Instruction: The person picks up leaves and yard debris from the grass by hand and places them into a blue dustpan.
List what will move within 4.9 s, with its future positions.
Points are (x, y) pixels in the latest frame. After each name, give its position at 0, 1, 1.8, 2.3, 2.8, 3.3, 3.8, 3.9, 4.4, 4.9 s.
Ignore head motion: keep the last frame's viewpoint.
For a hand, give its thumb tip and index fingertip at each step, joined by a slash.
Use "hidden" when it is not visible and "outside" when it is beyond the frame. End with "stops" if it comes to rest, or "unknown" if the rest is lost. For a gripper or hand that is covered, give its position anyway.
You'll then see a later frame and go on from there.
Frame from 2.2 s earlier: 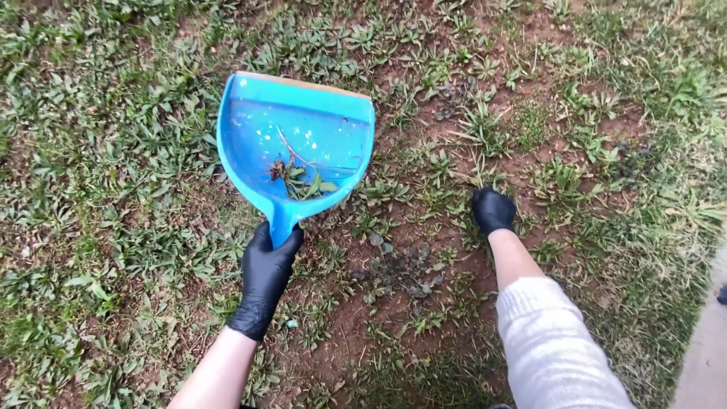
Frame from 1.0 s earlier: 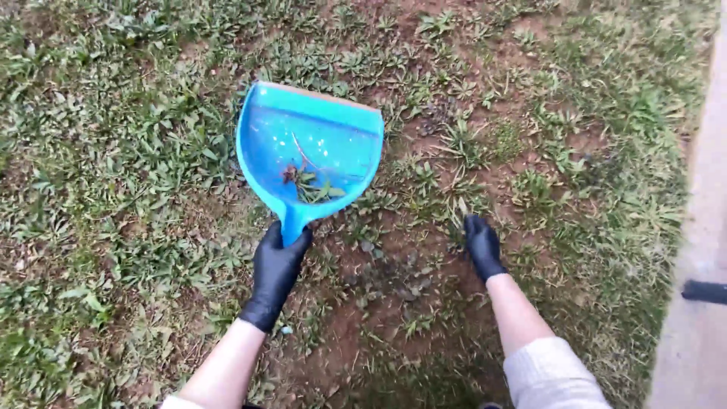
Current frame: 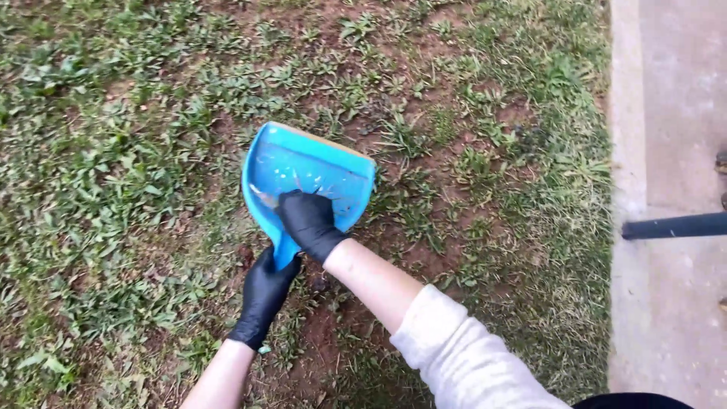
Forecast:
blue dustpan: (304, 182) (232, 195) (239, 194) (241, 200) (239, 201) (239, 201) (241, 200) (241, 199) (240, 195) (239, 192)
thin weed with long stems: (270, 200) (234, 223) (241, 223) (242, 227) (239, 231) (240, 232) (242, 231) (243, 230) (242, 227) (240, 223)
broad-leaved weed with soil clump: (474, 170) (474, 170) (474, 170) (478, 167) (478, 168) (481, 169) (483, 171) (483, 172) (486, 182) (495, 180)
left hand: (301, 256)/(284, 248) (255, 267)/(248, 267) (261, 271)/(251, 262) (261, 272)/(250, 265) (260, 274)/(251, 274) (262, 275)/(254, 272) (263, 275)/(254, 269) (264, 274)/(255, 267) (263, 271)/(254, 263) (262, 268)/(254, 263)
right hand: (284, 202)/(285, 206) (461, 196)/(456, 197) (484, 186)/(473, 168) (463, 180)/(486, 193) (469, 179)/(479, 197) (472, 177)/(473, 191) (476, 179)/(483, 187) (475, 179)/(482, 187) (484, 178)/(482, 179) (482, 180)/(486, 194)

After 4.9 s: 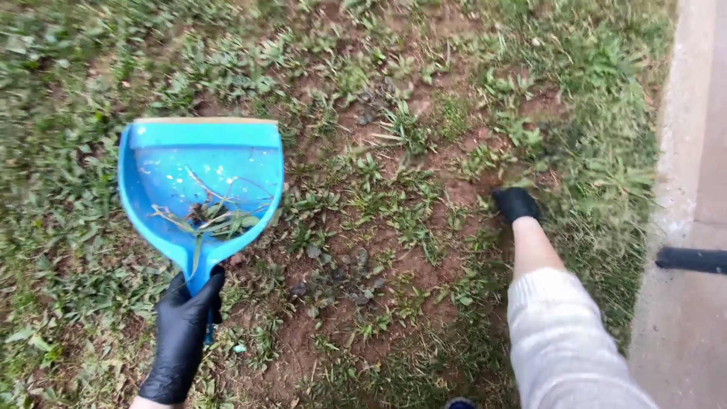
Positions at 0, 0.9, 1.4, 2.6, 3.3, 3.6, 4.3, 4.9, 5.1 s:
blue dustpan: (201, 190) (224, 183) (217, 181) outside outside outside outside outside outside
thin weed with long stems: (201, 225) (219, 220) hidden hidden hidden hidden hidden hidden hidden
broad-leaved weed with soil clump: (509, 185) (303, 142) (217, 158) outside outside outside outside outside outside
left hand: (221, 276)/(216, 268) (240, 266)/(228, 255) (228, 277)/(216, 256) (37, 292)/(38, 293) (53, 287)/(51, 288) (46, 290)/(43, 292) (48, 289)/(45, 296) stops
right hand: (494, 184)/(498, 199) (290, 175)/(302, 163) (211, 180)/(228, 179) (260, 313)/(280, 298) (265, 265)/(286, 272) (285, 305)/(301, 285) (312, 298)/(308, 294) (301, 306)/(314, 293) (294, 308)/(311, 296)

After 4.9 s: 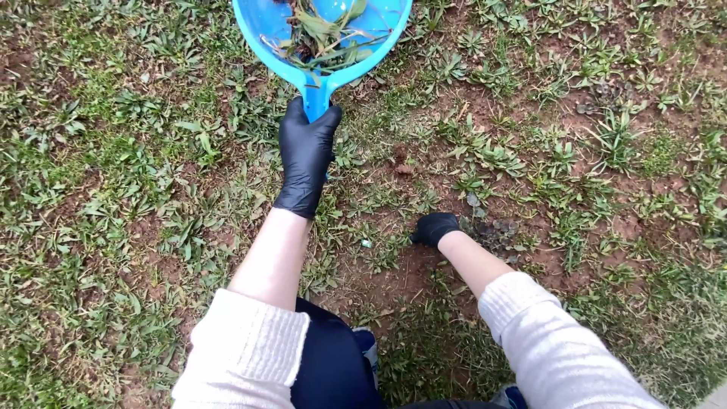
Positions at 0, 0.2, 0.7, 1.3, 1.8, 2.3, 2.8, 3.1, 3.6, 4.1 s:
blue dustpan: (321, 20) (318, 20) (340, 19) (386, 29) (334, 12) (286, 15) (289, 17) (291, 21) (290, 23) (314, 34)
broad-leaved weed with soil clump: (312, 18) (307, 17) (328, 14) (367, 15) (315, 7) (266, 10) (268, 13) (270, 16) (269, 19) (293, 23)
small green leaves: hidden (418, 234) (415, 230) (499, 74) (347, 8) hidden hidden hidden hidden hidden
small grass tuft: hidden hidden hidden hidden hidden hidden (355, 158) (356, 162) (358, 155) (444, 36)
left hand: (341, 105)/(328, 110) (336, 108)/(325, 110) (352, 105)/(342, 108) (379, 128)/(367, 123) (345, 109)/(333, 108) (313, 107)/(302, 110) (313, 105)/(303, 106) (311, 105)/(302, 105) (313, 105)/(303, 107) (319, 121)/(313, 121)
right hand: (412, 236)/(422, 232) (411, 235)/(424, 233) (412, 215)/(412, 226) (481, 74)/(480, 90) (454, 99)/(462, 108) (355, 186)/(368, 172) (346, 175)/(358, 166) (352, 170)/(360, 171) (352, 160)/(357, 166) (421, 42)/(425, 40)

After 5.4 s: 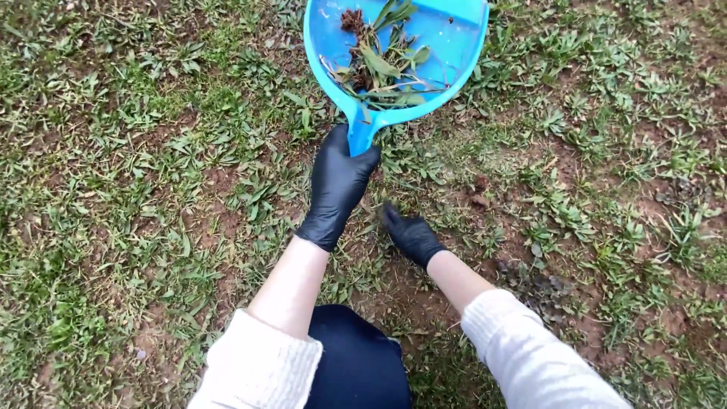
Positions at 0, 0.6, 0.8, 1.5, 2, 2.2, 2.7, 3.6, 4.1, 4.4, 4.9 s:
blue dustpan: (393, 51) (401, 52) (400, 52) (408, 54) (416, 50) (424, 52) (480, 85) (409, 44) (461, 54) (518, 106) (497, 96)
broad-leaved weed with soil clump: (370, 40) (377, 39) (377, 41) (384, 41) (392, 38) (399, 39) (457, 79) (389, 41) (443, 60) (503, 104) (481, 92)
small weed sprig: hidden hidden (399, 215) (397, 216) (374, 242) (358, 256) (523, 68) hidden hidden hidden hidden
left hand: (378, 150)/(367, 144) (385, 147)/(373, 136) (387, 149)/(374, 138) (391, 145)/(381, 137) (396, 146)/(385, 134) (400, 150)/(388, 137) (439, 175)/(426, 154) (418, 139)/(403, 133) (480, 137)/(456, 126) (510, 175)/(494, 161) (482, 168)/(460, 156)
right hand: (391, 233)/(383, 213) (394, 226)/(399, 211) (396, 231)/(397, 216) (402, 223)/(403, 226) (374, 247)/(383, 254) (358, 260)/(365, 262) (501, 127)/(533, 66) (476, 290)/(484, 253) (470, 297)/(472, 256) (470, 253)/(489, 241) (470, 272)/(471, 250)

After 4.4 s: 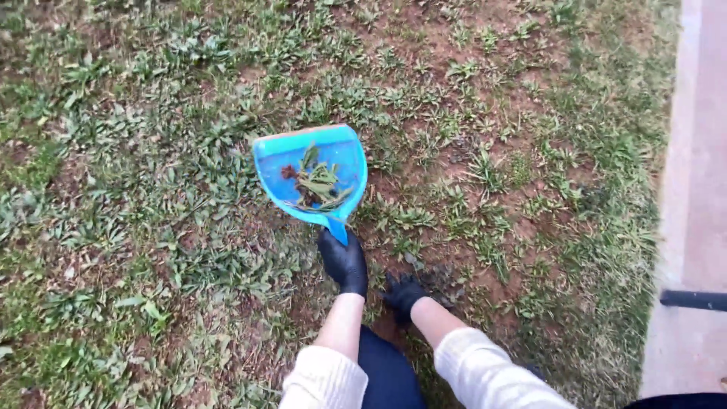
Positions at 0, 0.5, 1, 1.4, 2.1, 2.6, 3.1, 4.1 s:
blue dustpan: (312, 176) (290, 181) (284, 146) (322, 97) outside (297, 34) (342, 42) (343, 41)
broad-leaved weed with soil clump: (306, 175) (282, 180) (275, 148) (313, 99) outside (286, 31) (333, 40) (334, 37)
left hand: (345, 228)/(328, 225) (322, 239)/(302, 239) (327, 203)/(318, 202) (371, 148)/(354, 147) (358, 60)/(336, 61) (318, 78)/(302, 79) (334, 65)/(325, 66) (285, 106)/(280, 111)
right hand: (366, 300)/(376, 274) (386, 301)/(376, 281) (450, 193)/(448, 186) (460, 205)/(452, 183) (442, 195)/(439, 182) (415, 193)/(411, 173) (423, 192)/(411, 164) (372, 128)/(358, 123)

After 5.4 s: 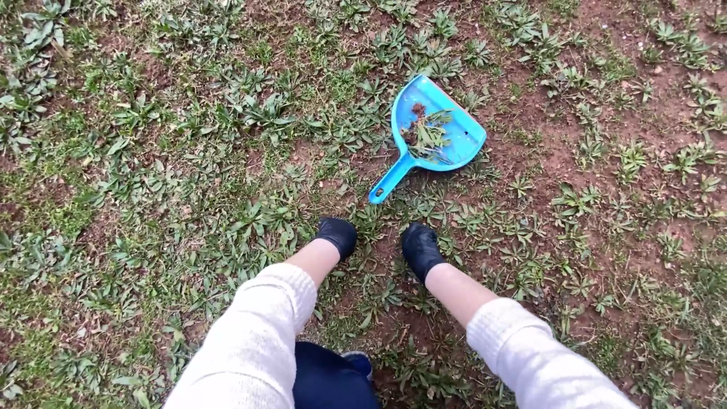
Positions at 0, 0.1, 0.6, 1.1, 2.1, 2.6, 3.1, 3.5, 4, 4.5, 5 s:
small weed with root: (415, 225) (412, 228) (414, 228) (418, 234) (420, 228) (416, 231) (420, 233) (414, 228) (416, 233) (427, 219) (463, 146)
right hand: (415, 242)/(418, 237) (413, 246)/(414, 244) (408, 244)/(410, 247) (412, 236)/(414, 243) (411, 237)/(415, 243) (408, 242)/(418, 243) (414, 245)/(421, 247) (411, 239)/(412, 243) (409, 238)/(415, 244) (425, 219)/(420, 228) (450, 153)/(456, 137)

